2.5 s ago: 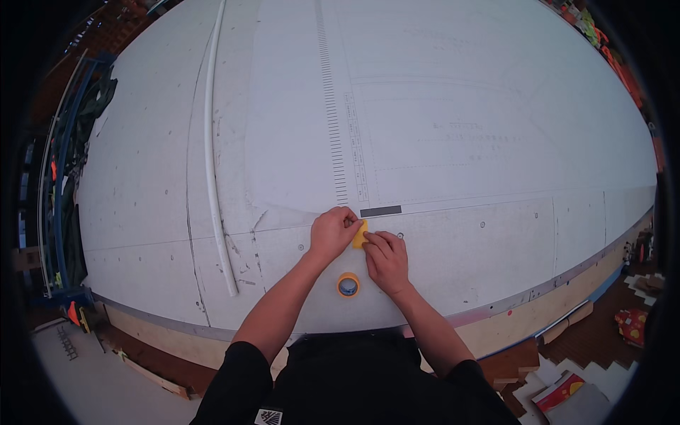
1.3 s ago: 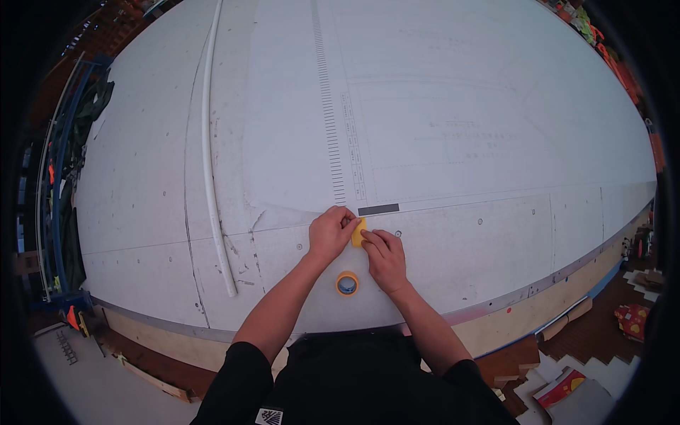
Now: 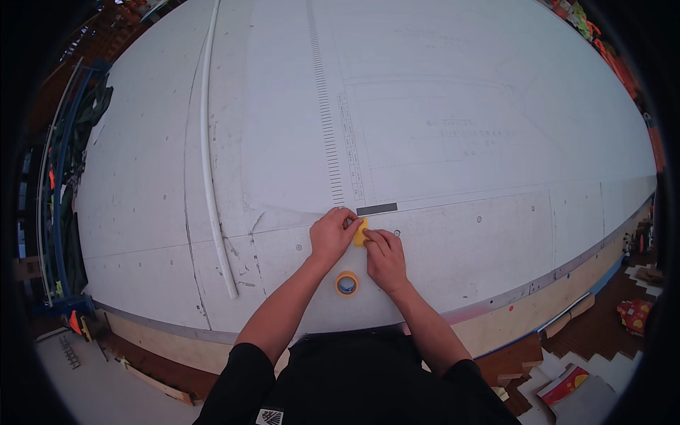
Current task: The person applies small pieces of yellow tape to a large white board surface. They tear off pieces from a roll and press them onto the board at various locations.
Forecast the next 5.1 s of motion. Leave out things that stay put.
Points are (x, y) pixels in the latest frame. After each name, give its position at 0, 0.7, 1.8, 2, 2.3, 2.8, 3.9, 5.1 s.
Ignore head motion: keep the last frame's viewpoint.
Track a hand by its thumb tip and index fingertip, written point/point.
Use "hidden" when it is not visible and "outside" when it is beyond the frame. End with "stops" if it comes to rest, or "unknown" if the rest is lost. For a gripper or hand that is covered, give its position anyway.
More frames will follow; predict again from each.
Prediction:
yellow tape roll: (346, 284) (346, 284) (383, 296) (441, 321) (509, 353) (558, 350) (606, 274) (591, 236)
piece of yellow tape: hidden hidden hidden hidden hidden hidden (610, 274) (596, 236)
left hand: (360, 221)/(352, 221) (357, 220)/(348, 215) (378, 311)/(376, 302) (428, 332)/(428, 324) (497, 365)/(502, 355) (552, 359)/(557, 351) (608, 278)/(603, 275) (589, 241)/(585, 236)
right hand: (370, 250)/(367, 242) (372, 250)/(367, 243) (398, 307)/(397, 279) (439, 334)/(449, 307) (507, 361)/(518, 352) (559, 354)/(560, 351) (613, 271)/(613, 266) (596, 238)/(595, 232)

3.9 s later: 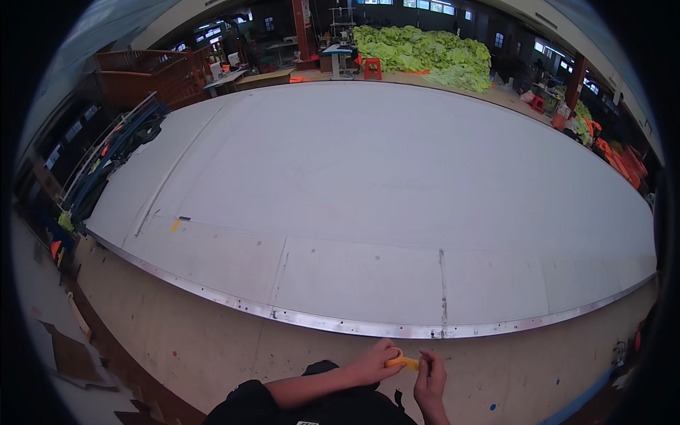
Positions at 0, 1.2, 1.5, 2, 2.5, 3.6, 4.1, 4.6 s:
yellow tape roll: (393, 358) (276, 254) (271, 239) (277, 254) hidden (244, 265) stops
piece of yellow tape: (411, 363) (287, 257) (284, 247) (288, 262) hidden (312, 275) (295, 267) (296, 266)
left hand: (403, 367)/(394, 362) (280, 262)/(282, 260) (275, 248)/(275, 243) (282, 262)/(281, 256) (281, 265)/(283, 255) (248, 271)/(244, 262) (296, 262)/(296, 262) (297, 260)/(297, 261)
right hand: (422, 361)/(422, 352) (285, 257)/(287, 253) (280, 245)/(285, 243) (285, 258)/(289, 257) (283, 265)/(288, 266) (310, 276)/(319, 275) (295, 267)/(303, 267) (295, 269)/(302, 271)

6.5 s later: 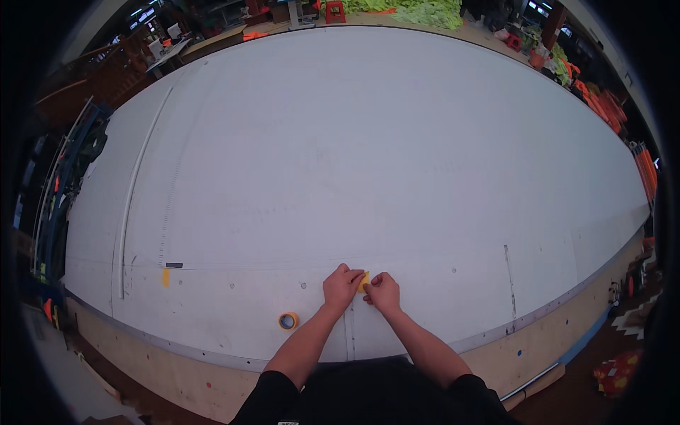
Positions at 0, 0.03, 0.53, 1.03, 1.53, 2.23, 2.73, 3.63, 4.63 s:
yellow tape roll: (288, 320) (288, 320) (288, 320) (288, 320) (288, 320) (337, 342) (469, 390) (577, 353) (609, 292)
left hand: (362, 276)/(361, 272) (362, 276)/(361, 272) (361, 274)/(361, 272) (361, 274)/(360, 268) (321, 299)/(316, 290) (340, 356)/(343, 338) (453, 394)/(460, 390) (565, 362)/(568, 356) (602, 300)/(601, 296)
right hand: (365, 285)/(373, 285) (365, 285)/(372, 285) (364, 285)/(371, 284) (363, 285)/(372, 287) (347, 301)/(356, 271) (350, 347)/(350, 323) (466, 397)/(478, 384) (567, 362)/(570, 355) (602, 302)/(603, 297)

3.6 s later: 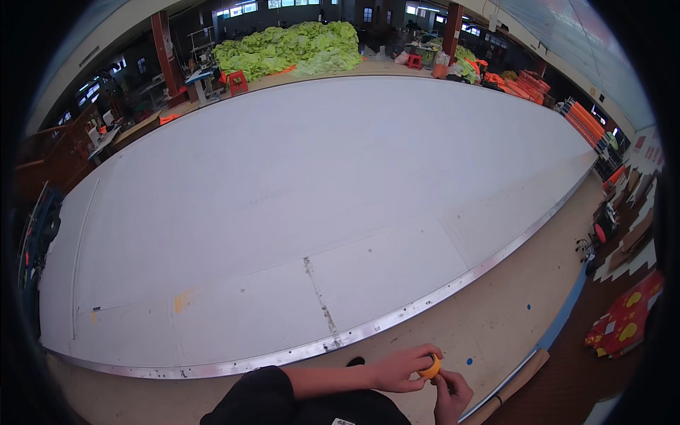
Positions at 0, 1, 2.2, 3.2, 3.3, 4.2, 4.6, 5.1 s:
yellow tape roll: (429, 367) (509, 260) (500, 249) (492, 258) (495, 256) (469, 265) (424, 294) (415, 288)
thin scrap of yellow tape: hidden hidden hidden hidden (501, 256) (519, 240) (481, 292) (487, 310)
left hand: (422, 379)/(426, 371) (504, 275)/(497, 272) (494, 267)/(492, 258) (490, 271)/(479, 266) (494, 272)/(482, 265) (468, 275)/(461, 274) (426, 297)/(422, 296) (419, 291)/(415, 290)
right hand: (438, 378)/(443, 367) (511, 277)/(510, 271) (496, 262)/(495, 256) (496, 257)/(495, 259) (499, 249)/(498, 251) (515, 240)/(519, 234) (480, 290)/(482, 288) (483, 310)/(486, 307)

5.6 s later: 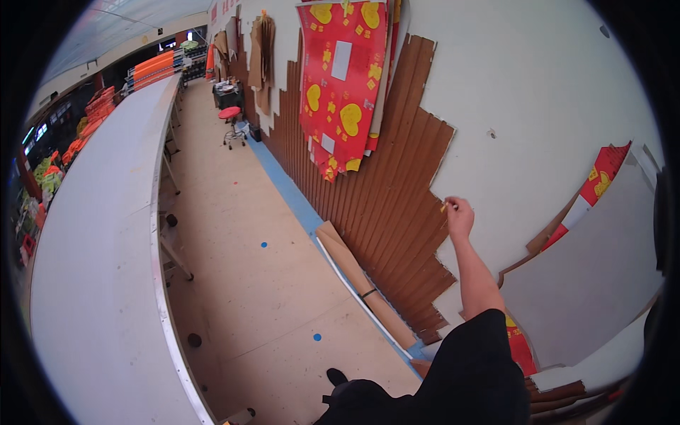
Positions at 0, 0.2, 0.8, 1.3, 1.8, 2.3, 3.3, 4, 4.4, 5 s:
yellow tape roll: outside (258, 397) (285, 367) (298, 378) (302, 368) (295, 412) hidden hidden hidden hidden
thin scrap of yellow tape: (443, 208) (484, 169) hidden hidden hidden (495, 147) hidden hidden hidden hidden
left hand: outside (265, 397)/(265, 392) (293, 368)/(292, 362) (305, 379)/(305, 373) (309, 369)/(309, 363) (301, 409)/(299, 402) unknown
right hand: (448, 204)/(447, 200) (488, 166)/(486, 163) (507, 154)/(510, 146) (508, 156)/(507, 153) (509, 143)/(518, 126) (485, 214)/(496, 189) unknown

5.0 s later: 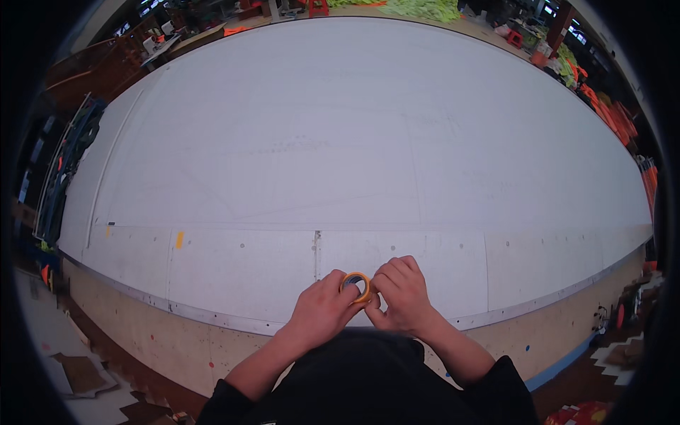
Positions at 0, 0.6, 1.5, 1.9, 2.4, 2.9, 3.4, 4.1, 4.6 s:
yellow tape roll: (356, 288) (357, 289) (344, 285) (348, 282) (363, 284) (371, 300) (375, 306) (378, 301) (381, 283)
left hand: (360, 304)/(351, 295) (361, 304)/(360, 293) (355, 295)/(345, 288) (362, 294)/(352, 284) (322, 267)/(310, 231) unknown
right hand: (377, 294)/(378, 289) (372, 283)/(371, 277) (366, 298)/(369, 249) (376, 282)/(376, 269) (381, 289)/(378, 286) (391, 303)/(389, 301) (386, 304)/(385, 301) (391, 299)/(390, 298) (397, 275)/(398, 276)

